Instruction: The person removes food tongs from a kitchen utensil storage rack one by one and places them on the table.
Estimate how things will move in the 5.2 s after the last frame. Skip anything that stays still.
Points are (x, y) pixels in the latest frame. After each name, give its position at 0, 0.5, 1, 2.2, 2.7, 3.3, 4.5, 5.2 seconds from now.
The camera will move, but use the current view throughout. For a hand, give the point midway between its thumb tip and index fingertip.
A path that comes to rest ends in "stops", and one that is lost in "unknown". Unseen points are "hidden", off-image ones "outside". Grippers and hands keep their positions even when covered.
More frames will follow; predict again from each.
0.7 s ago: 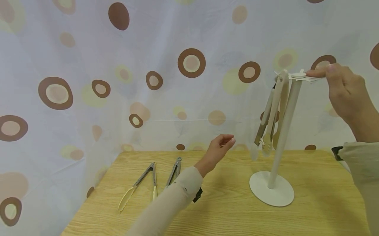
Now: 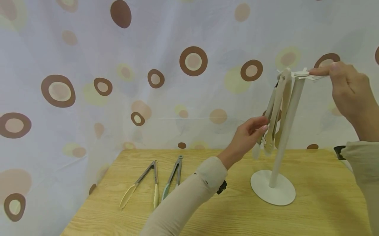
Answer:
beige plastic tongs: (278, 109) (278, 109) (279, 110) (279, 110) (278, 111) (279, 111) (273, 109) (276, 118)
left hand: (269, 123) (272, 119) (275, 118) (276, 116) (280, 114) (279, 110) (273, 108) (277, 115)

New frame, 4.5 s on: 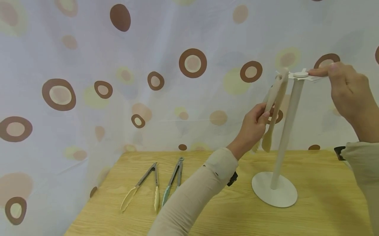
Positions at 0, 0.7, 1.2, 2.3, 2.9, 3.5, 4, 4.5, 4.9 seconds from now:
beige plastic tongs: (272, 110) (275, 119) (269, 119) (260, 112) (245, 117) (228, 129) (213, 144) (206, 159) (203, 167)
left hand: (273, 109) (277, 116) (273, 114) (263, 105) (250, 110) (235, 120) (221, 133) (212, 146) (210, 155)

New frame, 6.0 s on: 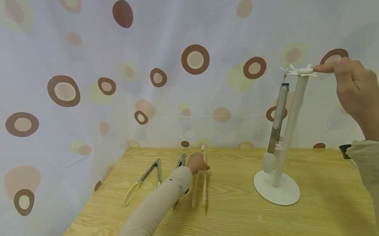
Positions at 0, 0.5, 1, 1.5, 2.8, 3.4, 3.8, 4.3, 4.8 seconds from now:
beige plastic tongs: (202, 176) (201, 178) (202, 178) (201, 179) (203, 184) stops
left hand: (211, 166) (209, 168) (210, 169) (210, 171) (229, 148) (262, 127) (277, 119) stops

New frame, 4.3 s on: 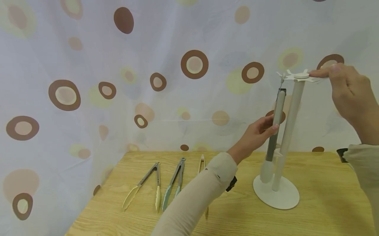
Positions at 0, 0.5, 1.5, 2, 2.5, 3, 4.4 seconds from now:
steel tongs with white tips: (274, 132) (271, 132) (258, 130) (246, 139) (235, 147) (229, 158) (225, 178)
left hand: (278, 121) (276, 121) (264, 118) (250, 126) (239, 135) (232, 140) (229, 157)

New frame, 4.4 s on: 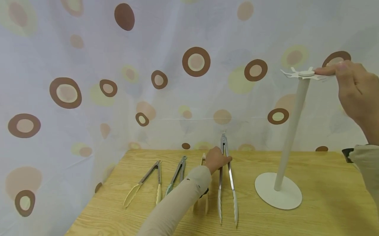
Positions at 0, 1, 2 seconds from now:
steel tongs with white tips: (226, 177) (228, 186) (228, 188)
left hand: (230, 157) (234, 168) (233, 171)

